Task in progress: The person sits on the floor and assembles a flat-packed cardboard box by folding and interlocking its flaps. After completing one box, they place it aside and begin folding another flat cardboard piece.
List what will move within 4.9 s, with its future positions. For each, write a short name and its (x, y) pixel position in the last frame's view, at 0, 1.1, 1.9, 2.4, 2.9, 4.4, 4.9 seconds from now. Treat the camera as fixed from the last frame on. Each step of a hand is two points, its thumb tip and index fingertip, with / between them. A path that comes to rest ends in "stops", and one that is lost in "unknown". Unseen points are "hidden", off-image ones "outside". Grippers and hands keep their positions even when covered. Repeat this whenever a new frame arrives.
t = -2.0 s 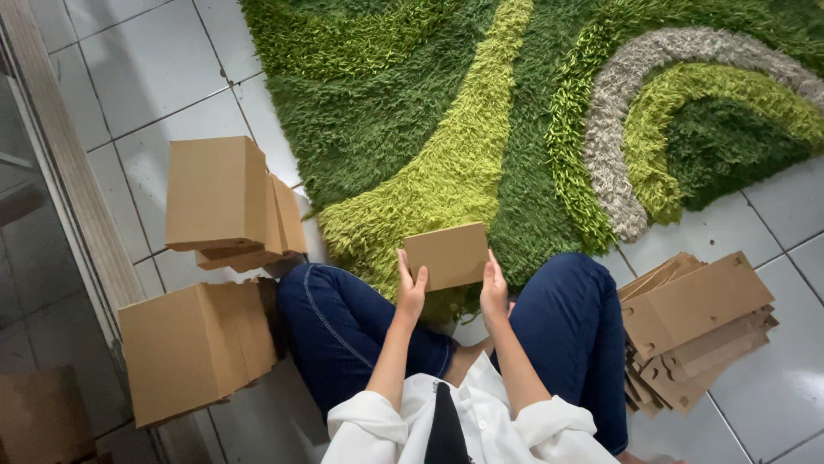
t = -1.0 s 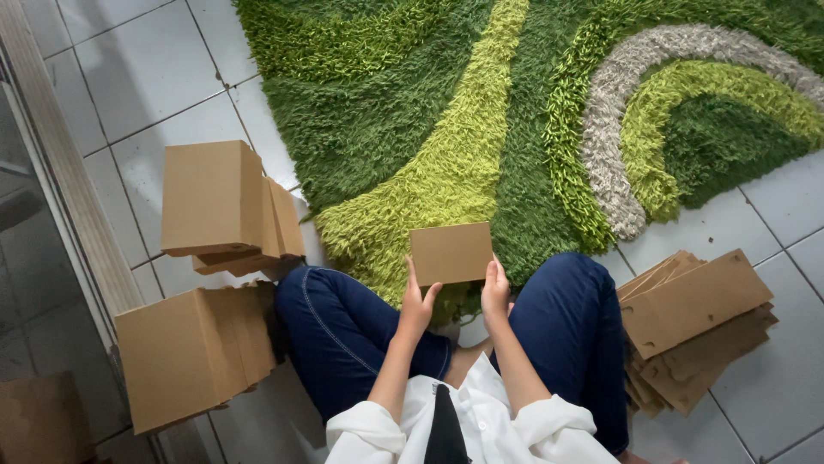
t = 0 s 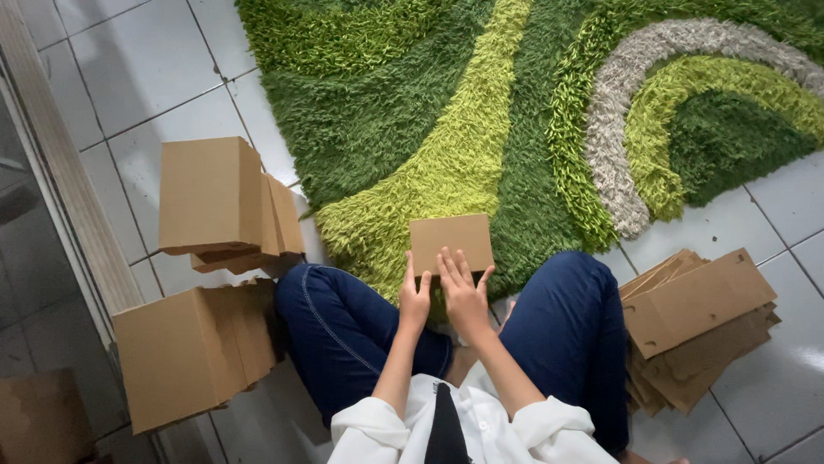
assembled brown cardboard box: (451, 245) (450, 244) (451, 241) (452, 240) (432, 183) (165, 179) (169, 177)
left hand: (428, 272)/(410, 251) (425, 269)/(411, 256) (422, 268)/(417, 263) (415, 268)/(414, 270) (415, 269)/(417, 263) (422, 275)/(427, 267) (422, 273)/(430, 270)
right hand: (444, 282)/(437, 256) (475, 264)/(505, 246) (467, 259)/(483, 251) (476, 259)/(488, 253) (472, 197)/(486, 192) (186, 133)/(229, 118) (324, 137)/(344, 125)

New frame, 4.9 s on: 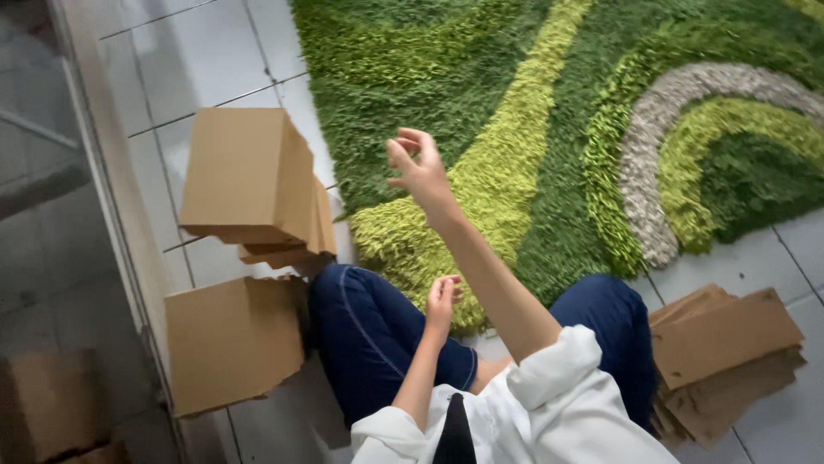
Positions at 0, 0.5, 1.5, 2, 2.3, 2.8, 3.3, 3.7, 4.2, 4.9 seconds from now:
flat die-cut cardboard box blank: (725, 338) (725, 338) (773, 315) (635, 197) (519, 192) (492, 221) (489, 227) (473, 228) (459, 231) (446, 230)
left hand: (449, 280)/(456, 278) (462, 281)/(470, 280) (467, 283)/(474, 284) (465, 282)/(471, 283) (462, 281)/(467, 281) (469, 278)/(466, 270) (470, 285)/(457, 260) (466, 282)/(467, 270) (446, 267)/(453, 282) (419, 266)/(419, 263)
right hand: (388, 141)/(402, 132) (650, 269)/(652, 258) (741, 359)/(761, 350) (628, 250)/(626, 228) (533, 256)/(527, 226) (475, 290)/(480, 260) (520, 259)/(536, 259) (501, 271)/(497, 253) (504, 278)/(493, 257) (527, 260)/(521, 259)

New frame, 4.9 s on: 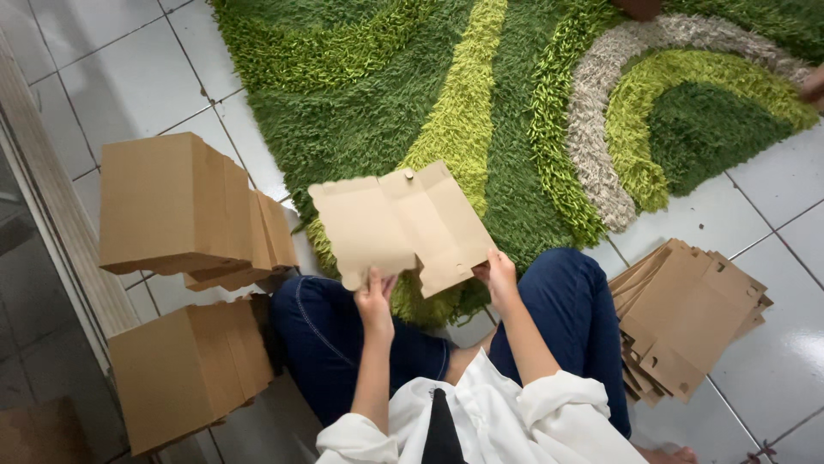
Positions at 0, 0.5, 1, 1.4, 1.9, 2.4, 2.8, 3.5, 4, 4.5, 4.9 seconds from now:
flat die-cut cardboard box blank: (402, 229) (327, 95) (448, 235) (441, 233) (442, 221) stops
left hand: (375, 269)/(377, 266) (359, 190)/(361, 182) (421, 272)/(419, 265) (408, 258)/(398, 249) (425, 281)/(430, 261) (433, 293)/(433, 263) stops
right hand: (490, 248)/(485, 248) (503, 245)/(498, 245) (534, 245)/(542, 236) (451, 279)/(444, 255) (451, 277)/(445, 247) (491, 255)/(498, 233) (479, 272)/(474, 239) (471, 284)/(469, 240) (471, 287)/(469, 239) (471, 287)/(469, 239) (472, 279)/(469, 231)

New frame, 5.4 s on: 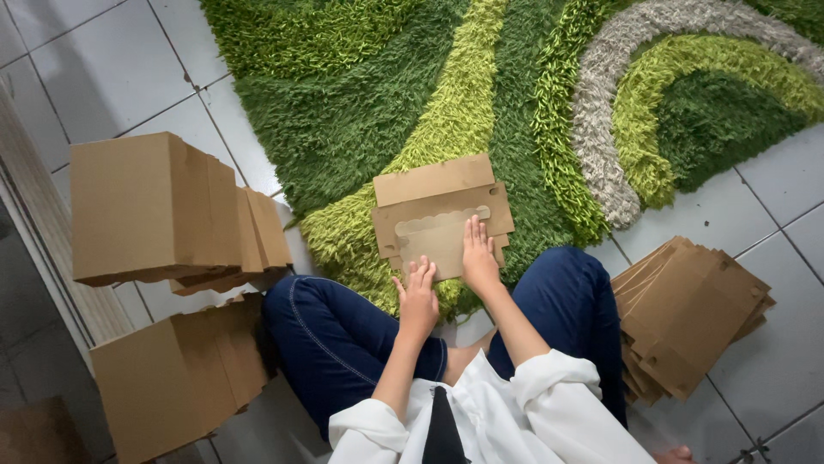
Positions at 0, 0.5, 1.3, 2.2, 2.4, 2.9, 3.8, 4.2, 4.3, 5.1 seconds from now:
left hand: (432, 295)/(433, 264) (432, 295)/(433, 265) (413, 290)/(394, 264) (447, 274)/(426, 248) (446, 266)/(424, 240) (453, 291)/(430, 262) (454, 302)/(433, 282) (435, 309)/(431, 283) (434, 310)/(431, 282) (432, 301)/(431, 283)
right hand: (475, 269)/(469, 221) (477, 276)/(470, 229) (475, 302)/(468, 254) (474, 301)/(469, 253) (474, 300)/(469, 253) (470, 300)/(469, 252) (470, 300)/(468, 256) (473, 301)/(469, 259) (475, 302)/(468, 260) (478, 282)/(472, 236)

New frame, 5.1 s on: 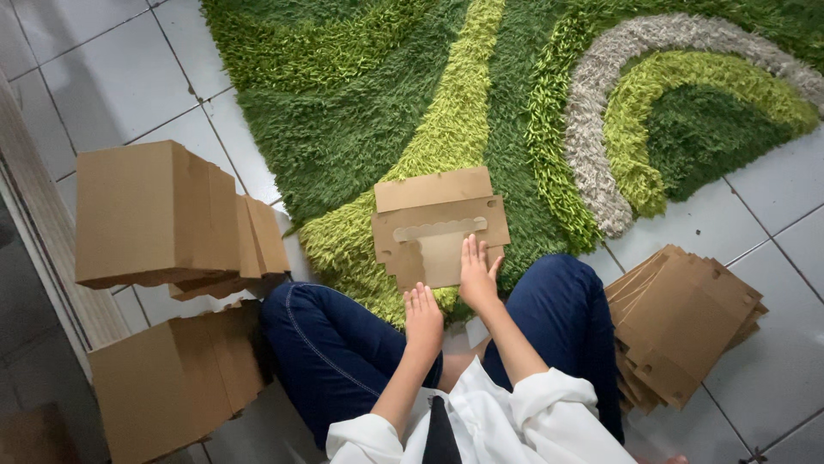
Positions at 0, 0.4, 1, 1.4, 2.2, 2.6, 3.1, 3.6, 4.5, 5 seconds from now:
left hand: (427, 305)/(426, 287) (426, 307)/(427, 285) (426, 308)/(427, 286) (426, 310)/(426, 286) (425, 313)/(426, 285) (424, 311)/(426, 285) (425, 312)/(427, 285) (425, 312)/(425, 286) (423, 311)/(425, 287) (394, 274)/(397, 253)
right hand: (472, 286)/(467, 241) (477, 273)/(466, 230) (474, 286)/(467, 244) (476, 260)/(465, 245) (477, 257)/(467, 227) (473, 256)/(468, 226) (476, 253)/(467, 221) (473, 265)/(464, 235) (435, 292)/(418, 273) (452, 298)/(418, 272)

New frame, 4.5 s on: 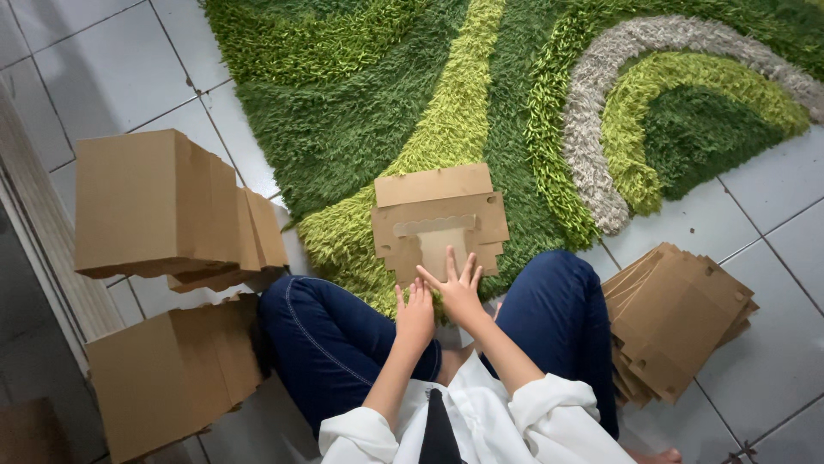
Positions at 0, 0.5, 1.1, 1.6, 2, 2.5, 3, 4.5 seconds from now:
left hand: (424, 308)/(426, 284) (395, 271)/(399, 250) (427, 267)/(417, 226) (416, 257)/(417, 233) (418, 261)/(419, 238) (433, 251)/(433, 247) (434, 258)/(434, 239) (425, 272)/(439, 253)
right hand: (436, 289)/(419, 270) (453, 295)/(419, 269) (450, 292)/(430, 277) (446, 291)/(426, 272) (447, 291)/(427, 274) (447, 292)/(432, 277) (451, 284)/(439, 255) (446, 236)/(432, 214)

